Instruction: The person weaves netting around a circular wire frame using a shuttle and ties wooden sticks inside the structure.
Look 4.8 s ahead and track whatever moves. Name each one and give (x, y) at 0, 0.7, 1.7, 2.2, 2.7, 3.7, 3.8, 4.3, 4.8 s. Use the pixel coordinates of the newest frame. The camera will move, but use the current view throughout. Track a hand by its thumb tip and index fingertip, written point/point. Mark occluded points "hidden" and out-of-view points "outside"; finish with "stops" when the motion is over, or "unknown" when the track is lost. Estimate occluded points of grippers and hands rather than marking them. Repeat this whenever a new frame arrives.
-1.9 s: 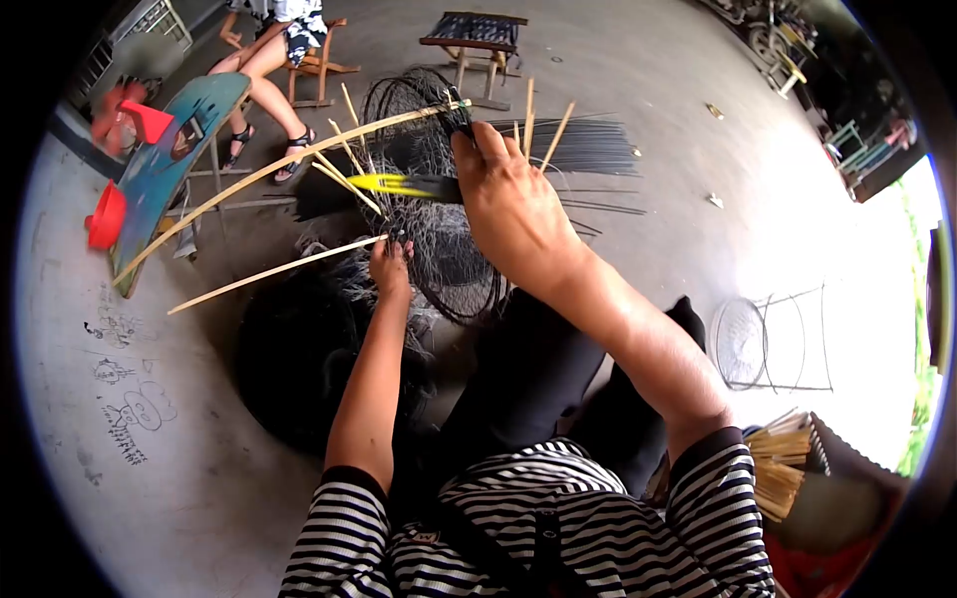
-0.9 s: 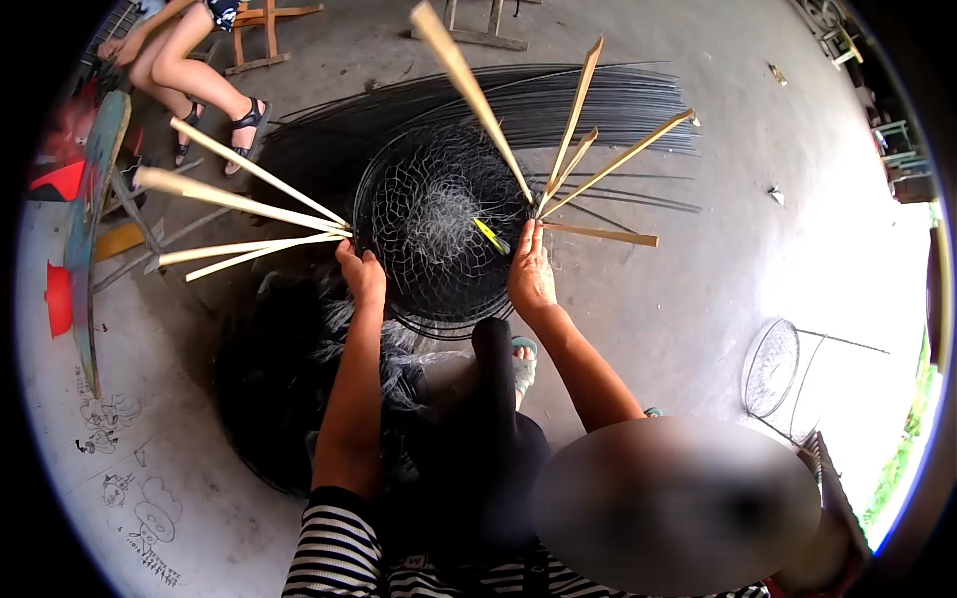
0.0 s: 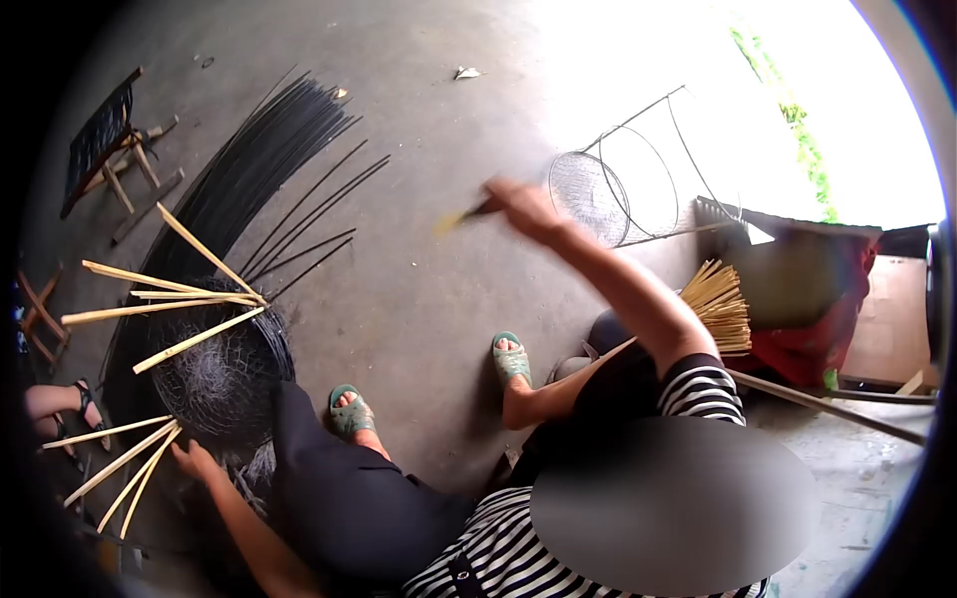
yellow netting shuttle with dark thread: (470, 214) (598, 328) (757, 570) (775, 586) (793, 563) (782, 468) (806, 466) (744, 491) (756, 504)
open wire hoop net cage with bamboo struts: (628, 179) (550, 159) (483, 375) stops
left hand: (189, 440)/(172, 441) (259, 509)/(245, 486) outside/(640, 583) (662, 595)/(695, 560) (630, 597)/(646, 581) outside outside outside outside
right hand: (492, 194)/(480, 182) (630, 314)/(613, 306) (731, 589)/(695, 591) outside (779, 568)/(750, 592) (817, 451)/(812, 460) (827, 460)/(818, 475) (744, 485)/(722, 500) (756, 498)/(729, 506)

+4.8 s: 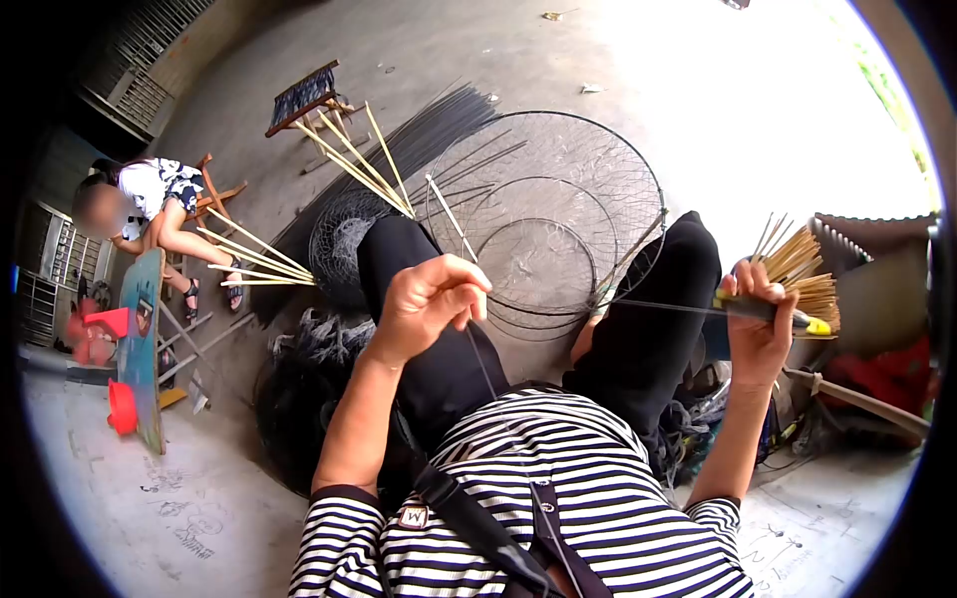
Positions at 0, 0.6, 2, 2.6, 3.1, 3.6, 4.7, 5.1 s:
yellow netting shuttle with dark thread: (770, 312) (756, 382) (674, 175) (534, 232) (541, 292) (491, 322) (594, 259) (597, 245)
left hand: (480, 292)/(487, 298) (339, 188)/(351, 193) (456, 160)/(471, 164) (458, 166)/(484, 157) (496, 219)/(506, 221) (532, 206)/(532, 209) (536, 193)/(584, 202) (559, 197)/(596, 199)
right hand: (766, 299)/(730, 303) (744, 393)/(736, 393) (639, 173)/(630, 174) (574, 220)/(572, 187) (572, 268)/(572, 249) (523, 299)/(515, 273) (605, 280)/(598, 280) (603, 264)/(587, 268)

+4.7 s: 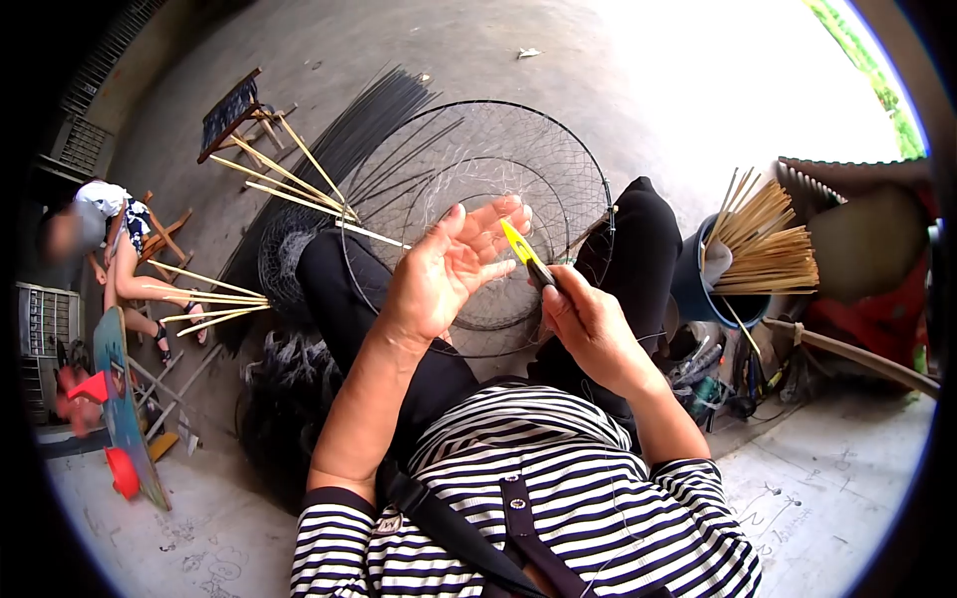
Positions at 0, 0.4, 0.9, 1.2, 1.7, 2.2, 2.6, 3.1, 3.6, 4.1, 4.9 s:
yellow netting shuttle with dark thread: (535, 266) (536, 250) (560, 276) (555, 230) (522, 233) (497, 238) (485, 238) (456, 247) (481, 255) (430, 266) (473, 233)
open wire hoop net cage with bamboo struts: (478, 227) (486, 225) (490, 224) (486, 223) (470, 230) (459, 230) (454, 236) (443, 243) (432, 246) (437, 248) (499, 239)
left hand: (454, 206)/(515, 202) (481, 206)/(530, 195) (492, 216)/(530, 200) (477, 218)/(508, 205) (418, 215)/(441, 210) (431, 219)/(450, 210) (409, 233)/(434, 213) (407, 242)/(445, 218) (391, 256)/(434, 229) (426, 260)/(456, 252) (492, 254)/(450, 230)
right hand: (549, 291)/(542, 288) (545, 273)/(528, 277) (570, 257)/(541, 272) (557, 220)/(547, 215) (545, 257)/(526, 213) (513, 261)/(503, 223) (513, 265)/(485, 224) (480, 264)/(463, 223) (526, 268)/(474, 240) (451, 294)/(441, 248) (490, 225)/(491, 219)

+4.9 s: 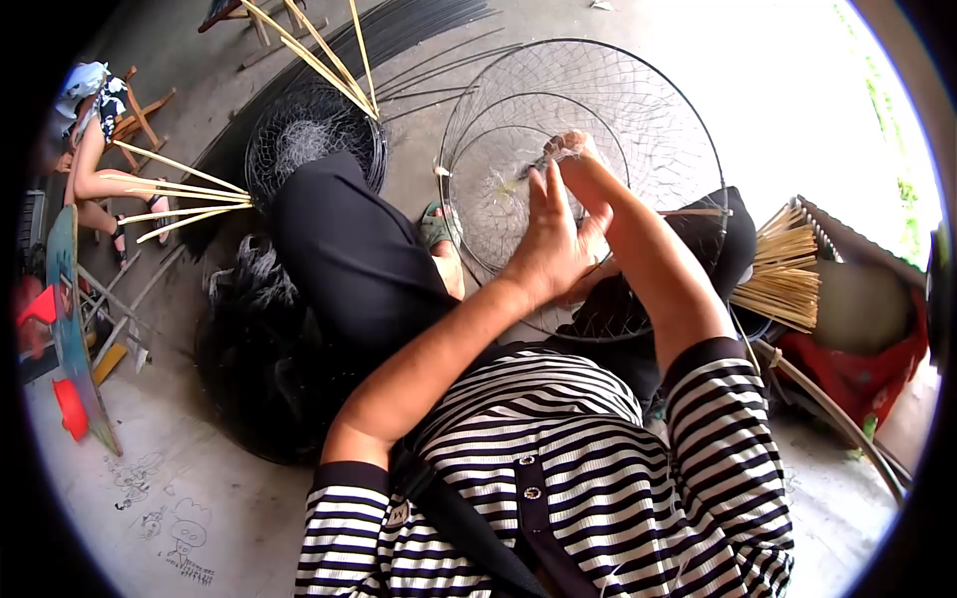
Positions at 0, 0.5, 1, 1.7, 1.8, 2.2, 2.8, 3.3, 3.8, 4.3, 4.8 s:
yellow netting shuttle with dark thread: (531, 170) (482, 174) (393, 159) (512, 200) (551, 216) (730, 133) (754, 264) (763, 345) (785, 379) (730, 323) (638, 369)
open wire hoop net cage with bamboo struts: (576, 190) (559, 190) (554, 195) (565, 180) (572, 168) (587, 141) (628, 135) (636, 227) (543, 185) (737, 333) (662, 280)
left hand: (608, 216)/(548, 167) (412, 140)/(412, 147) (382, 173)/(386, 164) (521, 349)/(532, 313) (559, 322)/(573, 303) (422, 98)/(422, 101) (548, 158)/(505, 112) (570, 206)/(611, 203) (532, 205)/(536, 195) (675, 322)/(690, 331) (534, 182)/(623, 162)
right hand: (553, 168)/(554, 161) (514, 188)/(517, 189) (478, 159)/(473, 162) (546, 198)/(551, 199) (592, 192)/(592, 192) (796, 161)/(787, 161) (778, 214)/(762, 198) (755, 354)/(746, 310) (764, 403)/(760, 396) (721, 343)/(747, 284) (680, 333)/(690, 329)

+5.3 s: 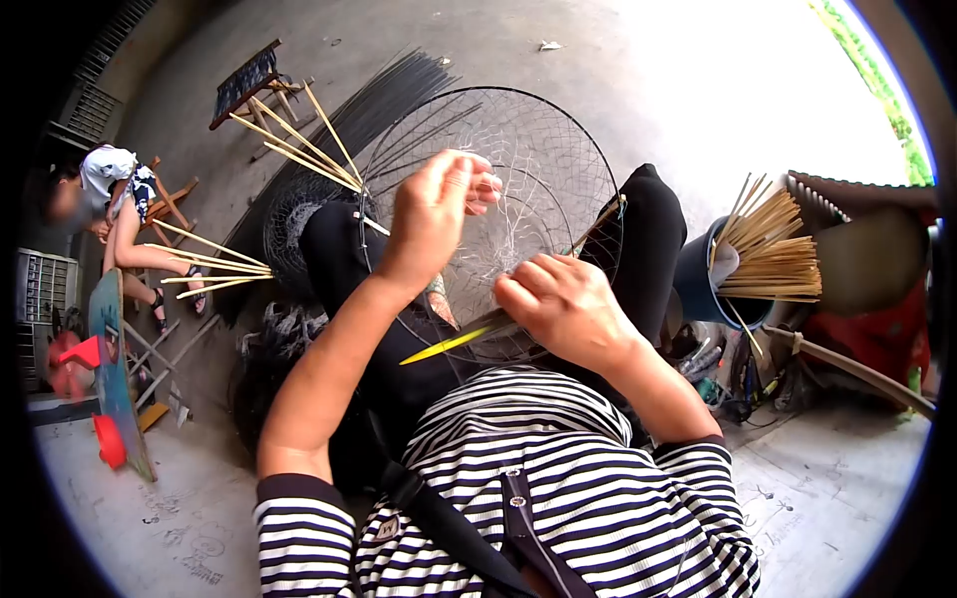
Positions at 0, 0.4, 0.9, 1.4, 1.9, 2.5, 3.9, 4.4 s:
yellow netting shuttle with dark thread: (471, 333) (579, 228) (514, 220) (500, 196) (516, 216) (494, 217) (431, 189) (450, 234)
open wire hoop net cage with bamboo struts: (493, 224) (492, 221) (489, 221) (481, 215) (465, 219) (450, 221) (441, 218) (500, 231)
left hand: (472, 164)/(485, 168) (446, 187)/(498, 182) (451, 178)/(515, 184) (426, 198)/(456, 195) (420, 214)/(445, 183) (392, 224)/(437, 196) (336, 145)/(396, 157) (515, 334)/(504, 317)
right hand: (517, 303)/(514, 292) (588, 260)/(592, 225) (542, 241)/(547, 224) (523, 222)/(505, 184) (556, 231)/(525, 204) (540, 232)/(488, 200) (434, 192)/(437, 183) (466, 242)/(474, 241)

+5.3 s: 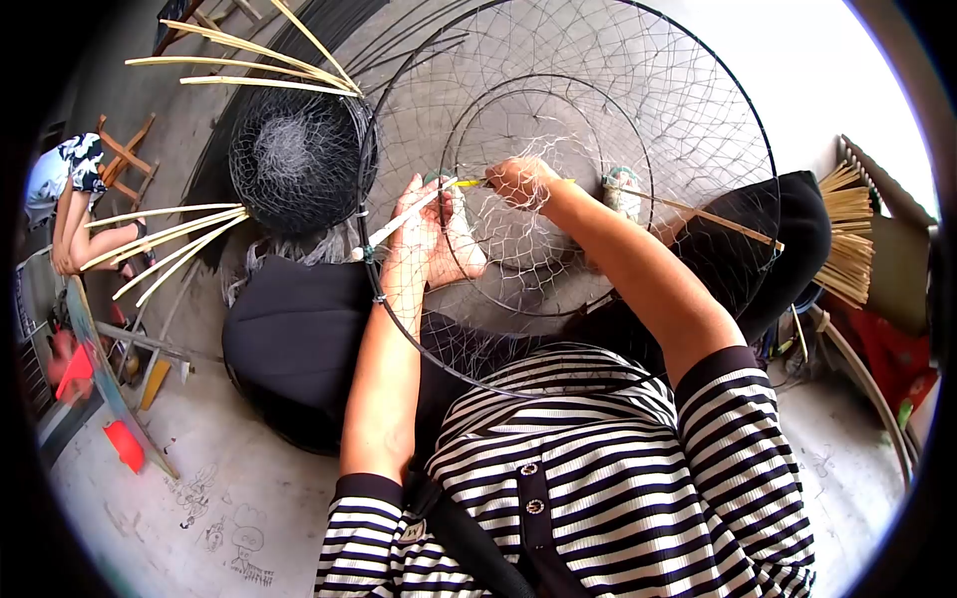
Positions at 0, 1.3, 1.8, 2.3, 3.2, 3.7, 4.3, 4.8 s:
yellow netting shuttle with dark thread: (478, 184) (436, 234) (440, 237) (442, 242) (420, 233) (425, 231) (453, 253) (526, 314)
open wire hoop net cage with bamboo struts: (565, 194) (553, 200) (560, 196) (563, 196) (570, 168) (567, 154) (478, 42) (442, 98)
left hand: (416, 176)/(440, 180) (434, 204)/(439, 199) (442, 201)/(444, 200) (435, 198)/(438, 200) (421, 197)/(425, 212) (429, 202)/(431, 212) (458, 215)/(456, 219) (540, 288)/(540, 282)
right hand: (494, 186)/(493, 182) (451, 200)/(459, 202) (460, 191)/(458, 193) (463, 199)/(465, 195) outside/(551, 570) unknown

